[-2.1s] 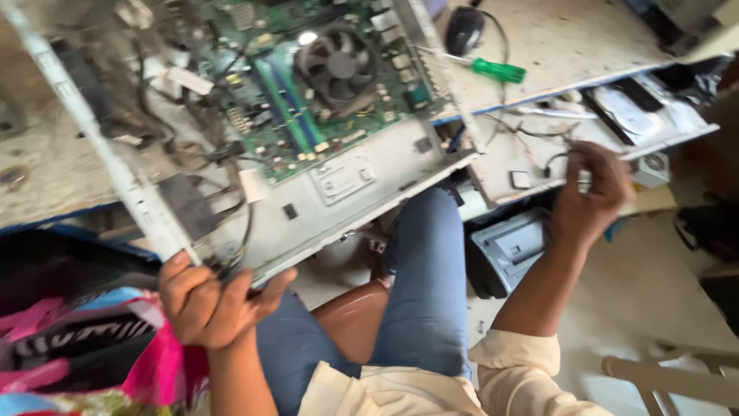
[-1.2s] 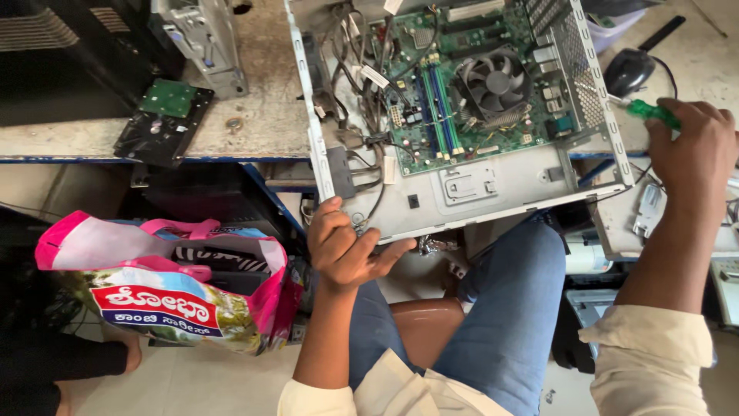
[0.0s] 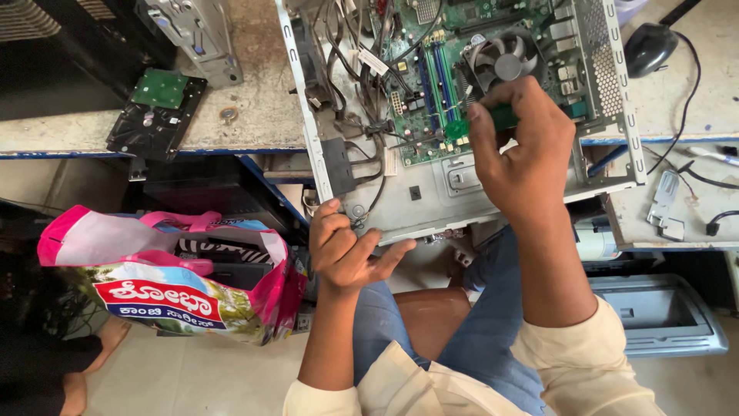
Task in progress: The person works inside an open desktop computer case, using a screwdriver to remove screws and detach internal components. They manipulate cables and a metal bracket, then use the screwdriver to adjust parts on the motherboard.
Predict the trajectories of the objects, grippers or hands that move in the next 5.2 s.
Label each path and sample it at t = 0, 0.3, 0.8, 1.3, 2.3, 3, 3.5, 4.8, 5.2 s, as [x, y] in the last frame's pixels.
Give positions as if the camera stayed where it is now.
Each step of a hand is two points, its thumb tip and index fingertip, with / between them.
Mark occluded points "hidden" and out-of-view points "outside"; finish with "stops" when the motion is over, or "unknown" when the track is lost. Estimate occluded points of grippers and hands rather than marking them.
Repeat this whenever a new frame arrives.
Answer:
open desktop computer case: [456, 104] [458, 112] [459, 110] [458, 112] [442, 117] [434, 143] [450, 142] [454, 95] [454, 95]
green-handled screwdriver: [455, 131] [452, 128] [445, 145] [430, 145] [421, 128] [400, 168] [407, 168] [528, 142] [531, 166]
small silver screw: hidden hidden hidden hidden [382, 224] [382, 224] [383, 224] [415, 130] [407, 143]
left hand: [412, 237]/[376, 234] [412, 238]/[377, 234] [413, 239]/[378, 235] [407, 234]/[375, 230] [357, 276]/[320, 266] [342, 272]/[319, 277] [347, 270]/[338, 275] [367, 156]/[368, 144] [403, 122]/[398, 74]
right hand: [475, 105]/[491, 114] [472, 105]/[487, 112] [458, 118]/[474, 119] [443, 131]/[464, 122] [469, 132]/[486, 132] [455, 218]/[477, 213] [456, 218]/[474, 201] [597, 180]/[594, 187] [585, 164]/[596, 160]

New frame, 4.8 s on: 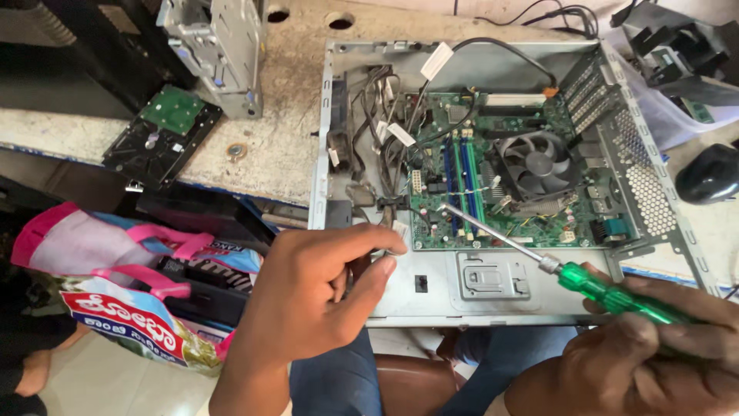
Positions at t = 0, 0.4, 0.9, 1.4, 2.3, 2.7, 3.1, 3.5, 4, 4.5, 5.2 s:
green-handled screwdriver: [570, 275] [565, 295] [553, 286] [553, 287] [544, 288] [522, 281] [504, 213] [440, 33] [445, 42] [441, 53] [436, 59]
small silver screw: [443, 207] [433, 217] [427, 214] [424, 213] hidden hidden hidden hidden hidden hidden hidden
left hand: [381, 263]/[386, 249] [430, 230]/[436, 175] [429, 227]/[435, 212] [426, 226]/[434, 211] [428, 246]/[434, 226] [445, 258]/[459, 244] [468, 211]/[483, 205] [440, 87]/[445, 80] [441, 93]/[437, 85] [429, 98]/[427, 85] [427, 100]/[422, 87]
right hand: [645, 332]/[637, 328] [631, 301]/[645, 297] [619, 331]/[608, 299] [601, 324]/[608, 300] [585, 316]/[680, 343] [554, 299]/[629, 327] [547, 329]/[675, 337] [563, 295]/[642, 287] [557, 292]/[601, 280] [561, 299]/[602, 281] [563, 298]/[597, 280]

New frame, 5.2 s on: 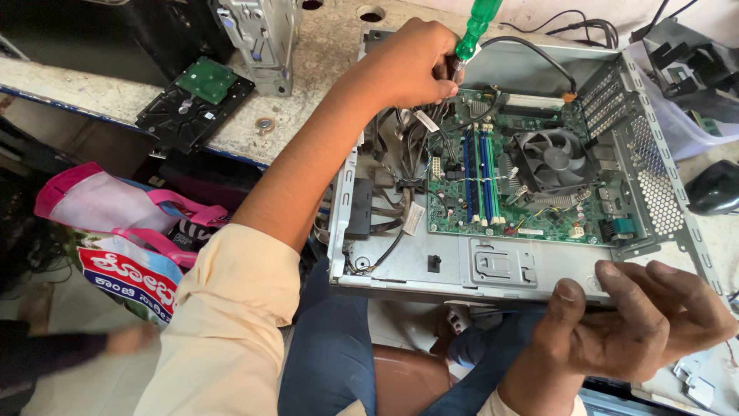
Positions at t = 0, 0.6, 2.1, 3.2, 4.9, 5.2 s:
open desktop computer case: [508, 179] [508, 179] [494, 185] [502, 185] [498, 188] [493, 183]
green-handled screwdriver: [465, 50] [475, 55] [520, 109] [459, 54] [519, 16] [463, 56]
left hand: [451, 89]/[448, 76] [463, 89]/[451, 72] [455, 54]/[451, 55] [447, 7]/[446, 35] [435, 43]/[452, 42] [435, 30]/[447, 40]
right hand: [575, 282]/[609, 269] [577, 286]/[609, 277] [542, 120]/[537, 94] [463, 23]/[481, 3] outside [468, 24]/[481, 1]

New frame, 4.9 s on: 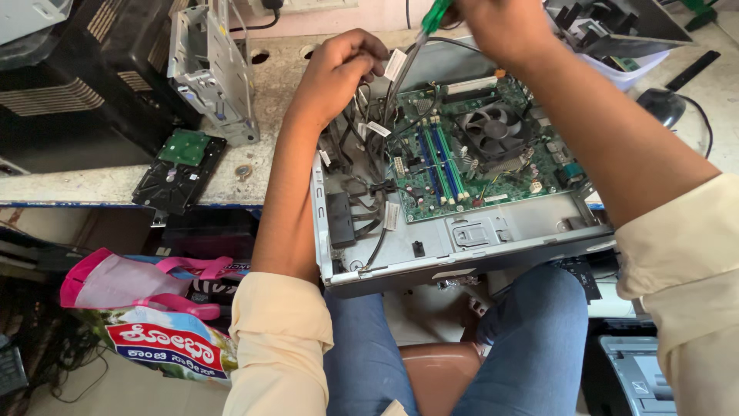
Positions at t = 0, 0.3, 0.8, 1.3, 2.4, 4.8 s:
green-handled screwdriver: [430, 23] [390, 67] [383, 71] [381, 84] [425, 21] hidden
left hand: [369, 62]/[383, 57] [366, 51]/[378, 56] [363, 48]/[373, 55] [364, 53]/[372, 54] [363, 66]/[377, 56] [385, 82]/[382, 71]
right hand: outside [385, 41]/[390, 20] [385, 52]/[390, 30] [378, 65]/[377, 41] outside unknown

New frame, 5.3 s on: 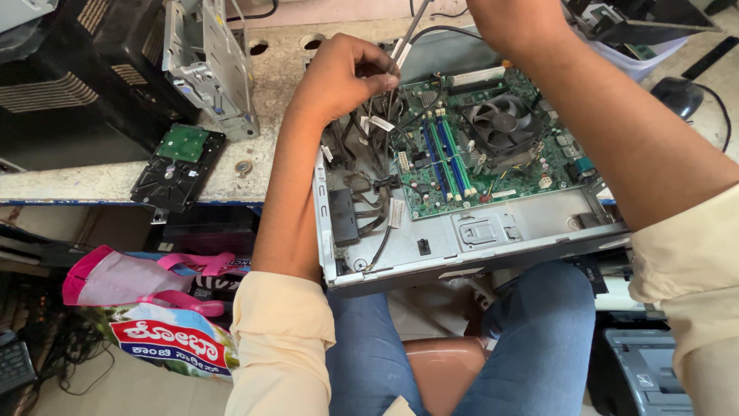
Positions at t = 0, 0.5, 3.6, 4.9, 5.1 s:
green-handled screwdriver: hidden [422, 34] [406, 62] [397, 68] [397, 65]
left hand: [394, 85]/[394, 74] [384, 79]/[395, 47] [383, 67]/[393, 49] [382, 68]/[389, 52] [379, 69]/[388, 54]

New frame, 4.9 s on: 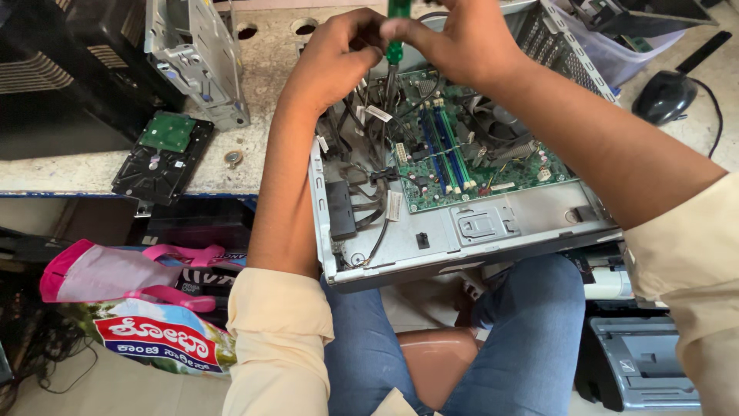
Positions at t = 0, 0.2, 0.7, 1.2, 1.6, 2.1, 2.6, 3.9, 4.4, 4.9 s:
open desktop computer case: [462, 148] [463, 149] [460, 150] [458, 148] [458, 148] [460, 147] [459, 152] [462, 158] [460, 161] [451, 160]
green-handled screwdriver: [394, 52] [394, 50] [393, 52] [393, 54] [389, 50] [391, 53] [391, 55] outside [538, 20] [526, 34]
left hand: [377, 52]/[384, 36] [374, 54]/[384, 37] [372, 53]/[383, 35] [373, 54]/[382, 40] [372, 54]/[384, 38] [374, 55]/[383, 39] [375, 55]/[382, 43] [389, 100]/[394, 77] [381, 97]/[379, 80] [379, 102]/[383, 77]
right hand: [394, 23]/[401, 3] [397, 23]/[405, 5] [397, 18]/[400, 7] [393, 26]/[405, 8] [388, 28]/[394, 11] [389, 32]/[385, 2] [386, 41]/[372, 0] outside outside outside

